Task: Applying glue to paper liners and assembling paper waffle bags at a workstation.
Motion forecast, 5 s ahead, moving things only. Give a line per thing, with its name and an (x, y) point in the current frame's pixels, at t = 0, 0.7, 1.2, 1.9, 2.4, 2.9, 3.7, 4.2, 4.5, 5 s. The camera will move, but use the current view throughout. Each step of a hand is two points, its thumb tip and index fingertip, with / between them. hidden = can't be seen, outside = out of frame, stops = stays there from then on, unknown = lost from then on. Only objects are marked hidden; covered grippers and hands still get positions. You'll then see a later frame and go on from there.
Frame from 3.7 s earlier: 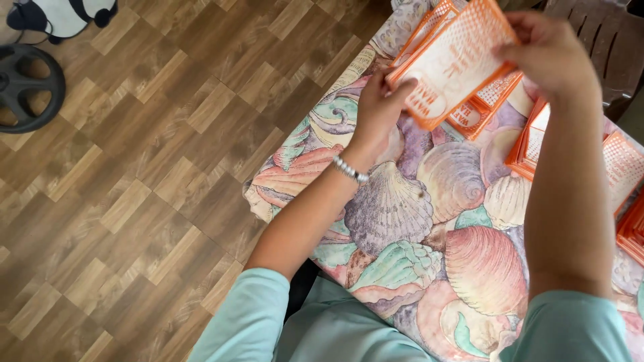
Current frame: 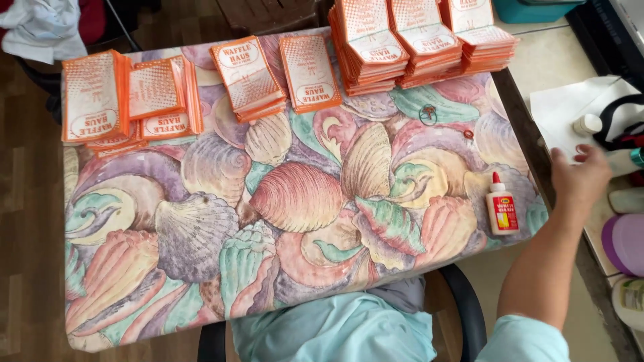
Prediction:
white glue bottle with red tip: (501, 208) (501, 208) (501, 211) (459, 193) stops
small pale bottle with teal cap: (624, 161) (624, 161) (624, 161) (624, 161) (632, 157) (487, 98) (112, 94) (130, 98) stops
right hand: (553, 151)/(574, 150) (423, 139)/(426, 140) (493, 198)/(532, 191) (446, 198)/(467, 181) (616, 148)/outside (481, 84)/(482, 93) (122, 104)/(119, 86) (114, 97)/(108, 64) (266, 148)/(254, 106) (507, 231)/(553, 198)

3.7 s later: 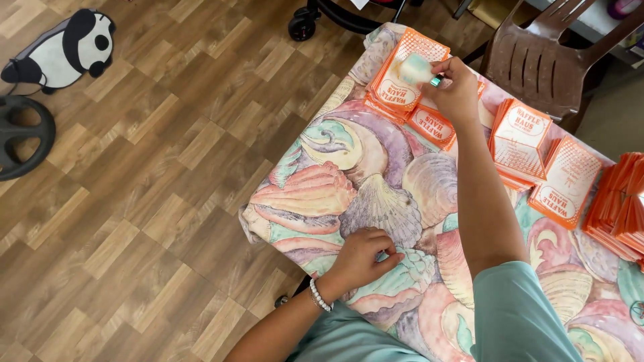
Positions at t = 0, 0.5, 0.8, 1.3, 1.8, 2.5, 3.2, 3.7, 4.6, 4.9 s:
thin stack of orange Waffle Haus liners: (567, 181) (567, 181) (567, 181) (567, 181) (567, 181) (574, 197) (583, 211) (576, 275) (566, 260) (577, 266)
left hand: (403, 254)/(388, 258) (404, 254)/(390, 259) (408, 260)/(395, 262) (466, 306)/(451, 305) (525, 337)/(520, 331) (584, 178)/(608, 158) (575, 197)/(598, 174) (545, 260)/(567, 220) (542, 239)/(516, 215) (523, 243)/(505, 216)
right hand: (421, 84)/(436, 73) (449, 87)/(469, 61) (561, 241)/(594, 207) outside outside (562, 358)/(584, 352) (572, 353)/(598, 347) (572, 289)/(612, 265) (568, 268)/(575, 259) (582, 277)/(608, 269)

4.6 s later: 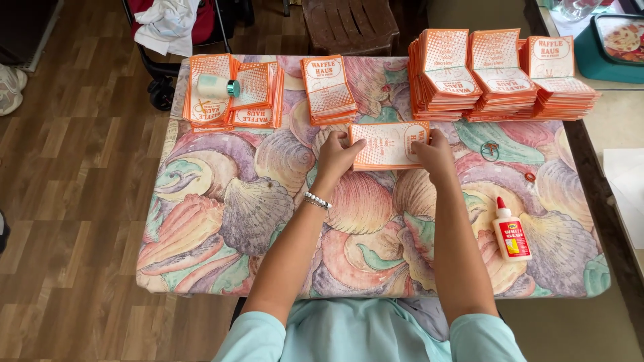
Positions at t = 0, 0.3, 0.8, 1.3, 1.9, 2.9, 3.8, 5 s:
white glue bottle with red tip: (511, 234) (511, 234) (509, 227) (529, 229) (532, 236) stops
orange Waffle Haus paper liner: hidden hidden hidden hidden (404, 159) (430, 232) stops
orange Waffle Haus paper liner: hidden hidden hidden hidden hidden hidden (365, 171) (359, 239)
left hand: (366, 142)/(348, 136) (353, 154)/(336, 143) (356, 164)/(349, 171) (363, 157)/(360, 165) (381, 177)/(380, 177) (365, 132)/(364, 119) (340, 178)/(336, 171) (292, 251)/(284, 226)
right hand: (413, 150)/(417, 139) (418, 150)/(434, 131) (489, 228)/(520, 216) (500, 227)/(544, 221) (407, 168)/(403, 170) (438, 237)/(467, 220) (399, 223)/(424, 205) (356, 175)/(363, 160)

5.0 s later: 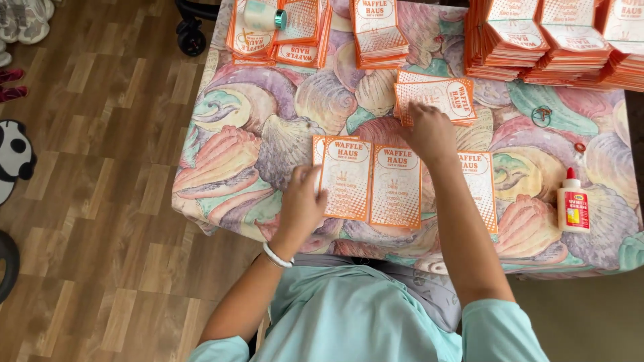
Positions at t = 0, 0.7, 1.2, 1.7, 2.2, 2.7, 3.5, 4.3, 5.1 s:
white glue bottle with red tip: (574, 205) (574, 205) (574, 205) (574, 205) (574, 205) (574, 205) (598, 208) (529, 210) (522, 181)
orange Waffle Haus paper liner: (476, 193) (476, 193) (476, 193) (476, 193) (476, 193) (476, 193) (473, 187) (492, 189) (490, 181)
orange Waffle Haus paper liner: (396, 186) (396, 186) (409, 179) (411, 185) stops
orange Waffle Haus paper liner: (347, 179) (351, 174) (362, 173) stops
orange Waffle Haus paper liner: (433, 101) (285, 143) (257, 157) (252, 159) (260, 165) stops
left hand: (325, 194)/(321, 168) (257, 160)/(229, 138) (295, 188)/(292, 166) (323, 189)/(320, 155) (277, 183)/(273, 154) (368, 220)/(372, 204) (474, 223)/(476, 231) (474, 198)/(465, 201) (452, 197)/(490, 186)
right hand: (398, 126)/(407, 112) (299, 186)/(291, 180) (344, 199)/(350, 163) (367, 226)/(383, 188) (346, 216)/(359, 186) (457, 206)/(476, 194) (592, 218)/(589, 223) (551, 230)/(524, 207) (505, 184)/(525, 189)

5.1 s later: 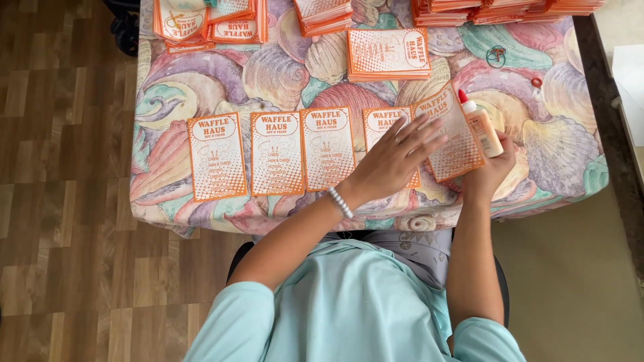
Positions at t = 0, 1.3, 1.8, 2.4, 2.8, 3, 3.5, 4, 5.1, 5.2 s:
white glue bottle with red tip: (482, 128) (429, 170) (409, 175) (402, 178) (414, 177) (425, 177) (457, 176) (481, 174) (539, 182) (539, 179)
orange Waffle Haus paper liner: (450, 133) (417, 142) (416, 142) (414, 145) stops
left hand: (414, 156)/(448, 137) (365, 196)/(380, 184) (360, 200)/(375, 191) (356, 208)/(374, 194) stops
right hand: (467, 133)/(486, 135) (425, 175)/(449, 156) (410, 179)/(427, 166) (400, 179)/(420, 169) (415, 179)/(434, 168) (425, 179)/(445, 168) (456, 175)/(475, 170) (481, 171)/(500, 172) (544, 174)/(562, 181) (537, 172)/(564, 173)

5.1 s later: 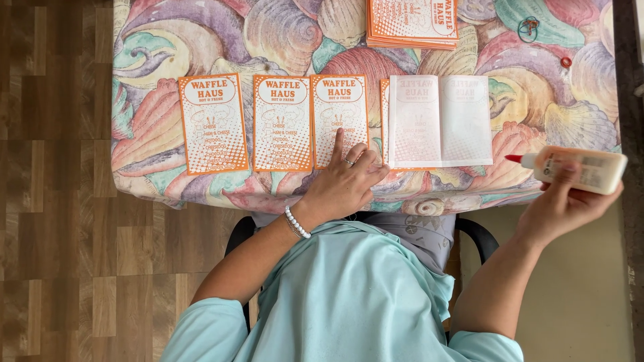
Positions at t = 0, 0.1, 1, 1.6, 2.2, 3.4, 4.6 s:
white glue bottle with red tip: (576, 169) (578, 166) (435, 136) (433, 103) (431, 70) (564, 158) (568, 158)
orange Waffle Haus paper liner: (440, 121) (440, 121) (436, 117) (432, 120) (428, 119) (441, 123) (484, 147)
left hand: (368, 189)/(386, 170) (369, 189)/(386, 170) (367, 184)/(387, 170) (368, 183)/(387, 169) (370, 182)/(387, 167) (429, 86)/(458, 56) (416, 120)/(455, 117)
right hand: (577, 161)/(594, 169) (572, 158)/(600, 160) (430, 138)/(450, 125) (429, 105)/(447, 93) (430, 70)/(446, 60) (563, 157)/(577, 164) (574, 146)/(543, 122)

